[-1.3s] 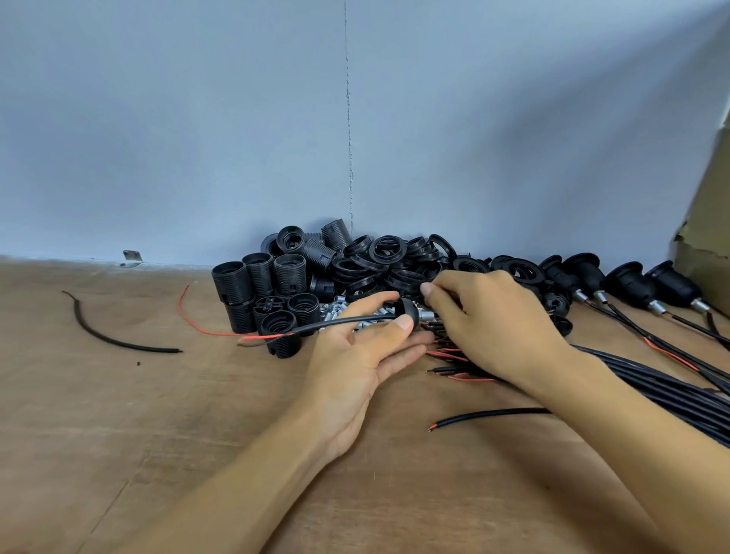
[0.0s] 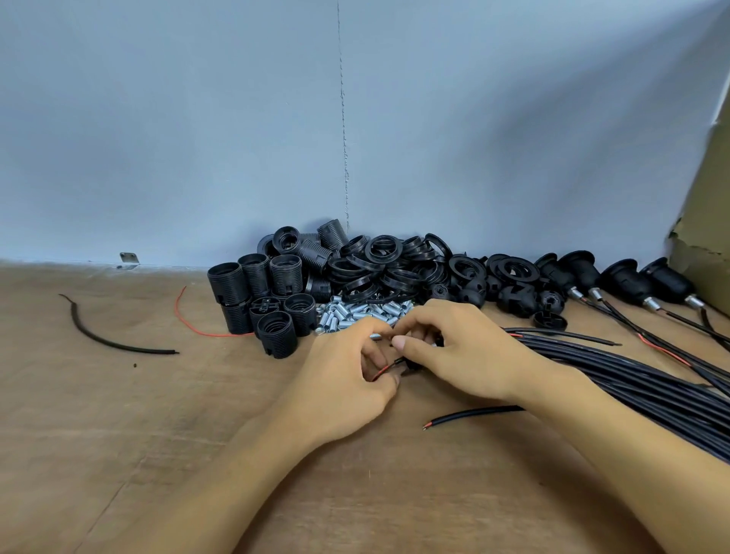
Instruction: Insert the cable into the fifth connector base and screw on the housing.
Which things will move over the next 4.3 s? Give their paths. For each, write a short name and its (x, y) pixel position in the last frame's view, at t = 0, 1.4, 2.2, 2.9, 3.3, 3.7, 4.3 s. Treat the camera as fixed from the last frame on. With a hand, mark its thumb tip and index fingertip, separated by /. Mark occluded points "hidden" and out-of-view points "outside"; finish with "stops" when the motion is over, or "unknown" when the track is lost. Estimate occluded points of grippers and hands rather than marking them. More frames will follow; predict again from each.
black threaded socket housing: (286, 275) (286, 275) (294, 268) (381, 309) (376, 328) (374, 334) (382, 330)
black connector base cap with metal stem: (413, 363) (409, 357) (408, 356) (419, 351) (430, 343) (432, 341) (450, 310)
black cable with red and black wires: (536, 331) (507, 330) (505, 329) (522, 328) (530, 329) (529, 329) (543, 335)
left hand: (397, 374)/(403, 338) (328, 323)/(319, 288) (325, 300)/(312, 289) (372, 326)/(367, 316) (368, 337)/(374, 311) (370, 351)/(380, 306) (403, 351)/(393, 306)
right hand: (395, 340)/(390, 338) (386, 356)/(371, 352) (387, 357)/(370, 352) (398, 352)/(397, 347) (404, 347)/(404, 344) (403, 347)/(404, 345) (412, 310)/(416, 317)

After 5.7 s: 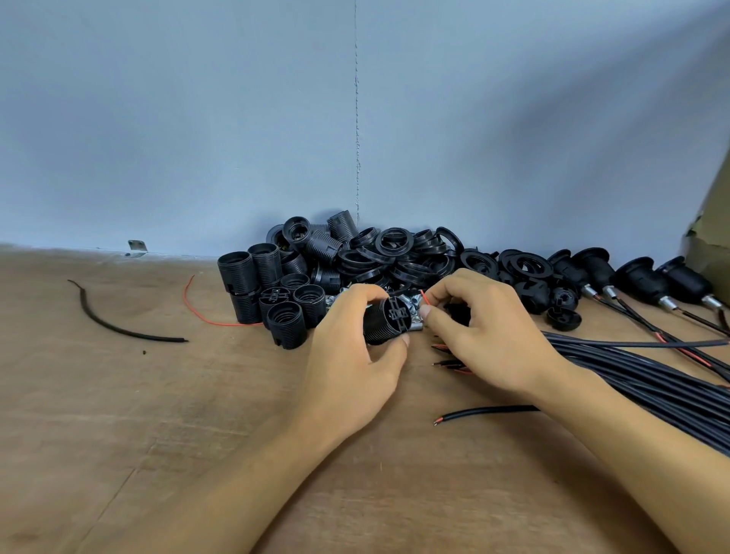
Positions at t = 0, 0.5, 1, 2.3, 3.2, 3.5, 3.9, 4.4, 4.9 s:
black threaded socket housing: (387, 320) (385, 334) (381, 329) (388, 339) (389, 340) (388, 340) (390, 345) stops
black connector base cap with metal stem: (457, 312) (458, 319) (452, 326) (457, 325) stops
black cable with red and black wires: (576, 340) (579, 339) (567, 336) (562, 336) (552, 337) (562, 337) stops
left hand: (406, 338)/(397, 307) (404, 352)/(391, 320) (395, 350)/(386, 311) (412, 359)/(402, 326) (413, 359)/(399, 332) (412, 359)/(386, 333) (418, 359)/(380, 339) (422, 363)/(389, 341) (422, 362)/(387, 342)
right hand: (424, 306)/(426, 312) (422, 314)/(422, 320) (412, 328)/(413, 336) (413, 324)/(421, 336) (414, 325)/(420, 335) (410, 330)/(418, 340) (412, 333)/(420, 343) stops

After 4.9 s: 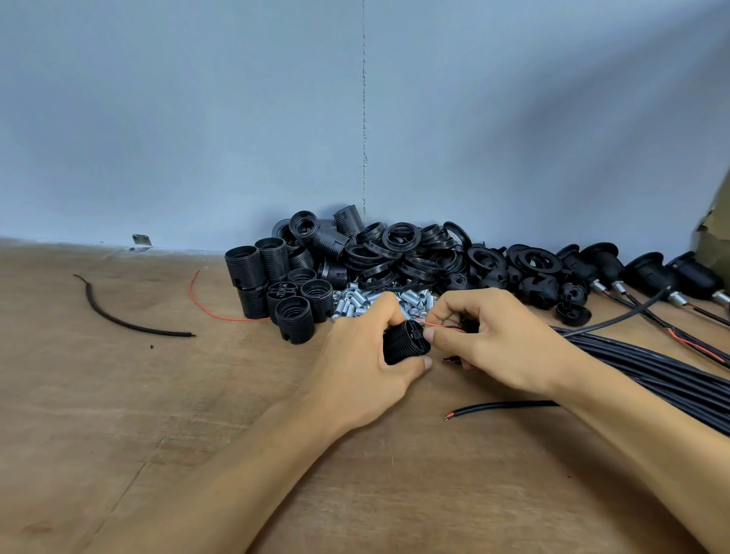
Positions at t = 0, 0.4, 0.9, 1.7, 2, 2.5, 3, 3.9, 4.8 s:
black threaded socket housing: (405, 342) (404, 341) (406, 342) (405, 341) (405, 341) (393, 330) (393, 329) (396, 336) (400, 340)
black connector base cap with metal stem: (469, 323) (473, 320) (469, 324) (468, 325) (468, 327) (467, 349) (473, 356) hidden hidden
black cable with red and black wires: (574, 331) (584, 334) (577, 338) (580, 344) (581, 344) (608, 354) (625, 351) (671, 355) (670, 356)
left hand: (431, 357)/(397, 337) (429, 356)/(395, 336) (433, 358)/(398, 336) (431, 355)/(396, 336) (433, 357)/(398, 336) (413, 351)/(395, 318) (414, 349)/(398, 309) (419, 360)/(410, 323) (422, 364)/(422, 321)
right hand: (423, 330)/(434, 339) (429, 325)/(438, 339) (425, 324)/(434, 339) (426, 325)/(435, 340) (427, 326)/(439, 341) (423, 315)/(426, 320) (413, 324)/(420, 328) (421, 331)/(419, 336) (430, 334)/(422, 339)

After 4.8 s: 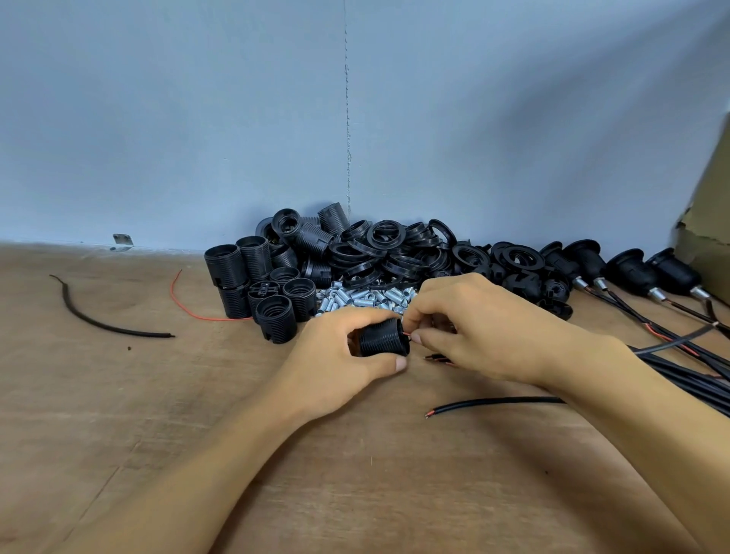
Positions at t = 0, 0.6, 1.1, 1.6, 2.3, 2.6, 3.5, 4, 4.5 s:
black threaded socket housing: (382, 338) (382, 334) (383, 336) (382, 339) (382, 338) (382, 339) (367, 308) (382, 309) (374, 307)
black connector base cap with metal stem: hidden hidden hidden hidden hidden hidden (453, 335) (417, 302) (406, 302)
black cable with red and black wires: (644, 351) (632, 352) (630, 354) (618, 361) (610, 363) (602, 365) (434, 321) (459, 306) (454, 304)
left hand: (404, 362)/(404, 319) (397, 361)/(393, 320) (394, 362)/(396, 317) (399, 361)/(394, 319) (399, 359)/(392, 318) (400, 360)/(395, 321) (385, 321)/(373, 291) (382, 302)/(376, 289) (370, 285)/(378, 301)
right hand: (411, 332)/(404, 337) (411, 324)/(407, 335) (408, 326)/(409, 338) (408, 326)/(410, 337) (412, 332)/(413, 344) (412, 334)/(413, 345) (444, 353)/(439, 333) (422, 316)/(406, 288) (415, 313)/(389, 277)

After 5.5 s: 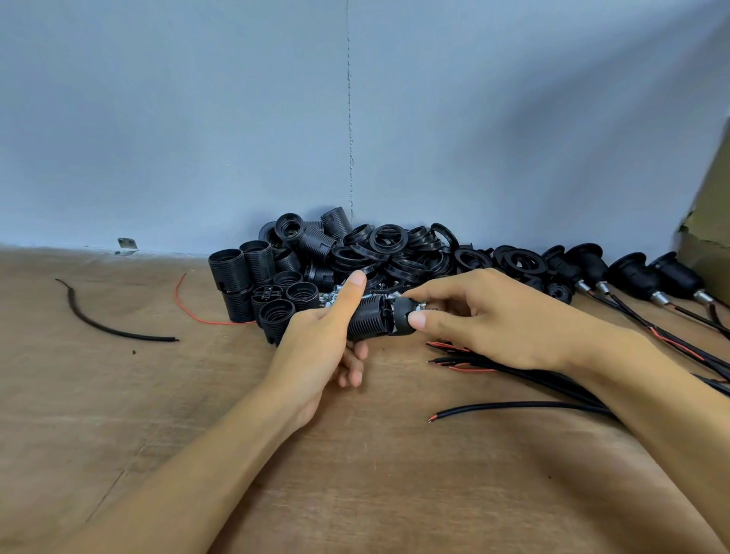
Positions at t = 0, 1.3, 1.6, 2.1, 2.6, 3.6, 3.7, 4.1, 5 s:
black threaded socket housing: (368, 318) (357, 311) (353, 316) (352, 316) (351, 314) (361, 322) (362, 322) (361, 323) (367, 327)
black connector base cap with metal stem: (403, 315) (397, 316) (389, 317) (385, 313) (383, 310) (395, 330) (397, 329) (395, 322) (395, 330)
black cable with red and black wires: (445, 306) (588, 337) (556, 347) (544, 350) (543, 346) (545, 355) (547, 357) (548, 357) (541, 359)
left hand: (360, 270)/(372, 330) (395, 306)/(376, 297) (409, 319)/(371, 296) (404, 313)/(373, 308) (405, 313)/(374, 298) (413, 345)/(375, 304) (417, 344)/(376, 303) (418, 334)/(377, 304) (417, 326)/(375, 320)
right hand: (413, 313)/(392, 314) (402, 327)/(399, 303) (397, 336)/(397, 317) (395, 333)/(392, 327) (399, 329)/(393, 309) (384, 357)/(374, 320) (392, 352)/(380, 321) (394, 348)/(387, 320) (389, 352)/(396, 323)

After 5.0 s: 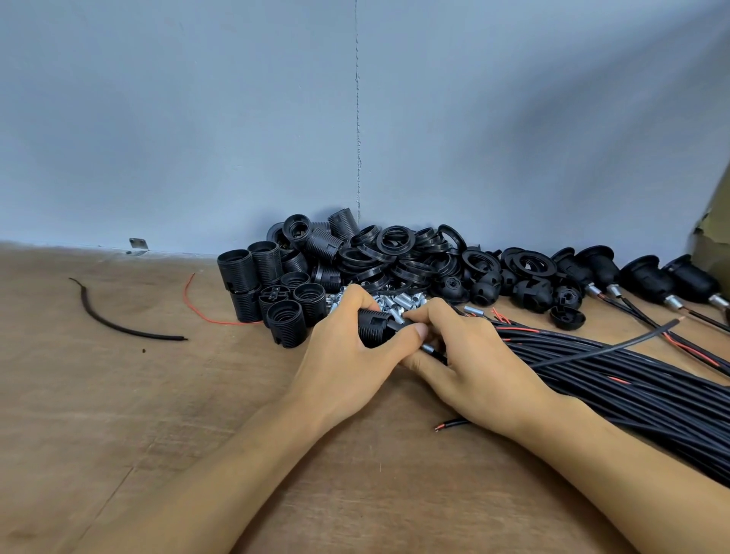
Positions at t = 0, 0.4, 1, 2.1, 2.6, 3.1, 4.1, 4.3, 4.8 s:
black connector base cap with metal stem: (401, 331) (407, 330) (410, 324) (412, 327) (416, 310) (417, 310) (409, 324) (406, 338) (406, 331)
black cable with red and black wires: (550, 362) (555, 360) (558, 360) (608, 353) (590, 355) (572, 357) (571, 358) (566, 358) (560, 359)
left hand: (424, 327)/(382, 321) (433, 328)/(384, 319) (393, 300)/(380, 328) (373, 273)/(394, 322) (374, 278)/(388, 317) (378, 288)/(398, 308) (388, 296)/(392, 325) (418, 309)/(405, 318) (431, 337)/(391, 331)
right hand: (395, 352)/(403, 324) (403, 353)/(406, 323) (401, 338)/(395, 310) (405, 312)/(401, 325) (405, 328)/(400, 304) (406, 331)/(402, 292) (402, 344)/(395, 297) (399, 354)/(391, 314) (410, 355)/(408, 323)

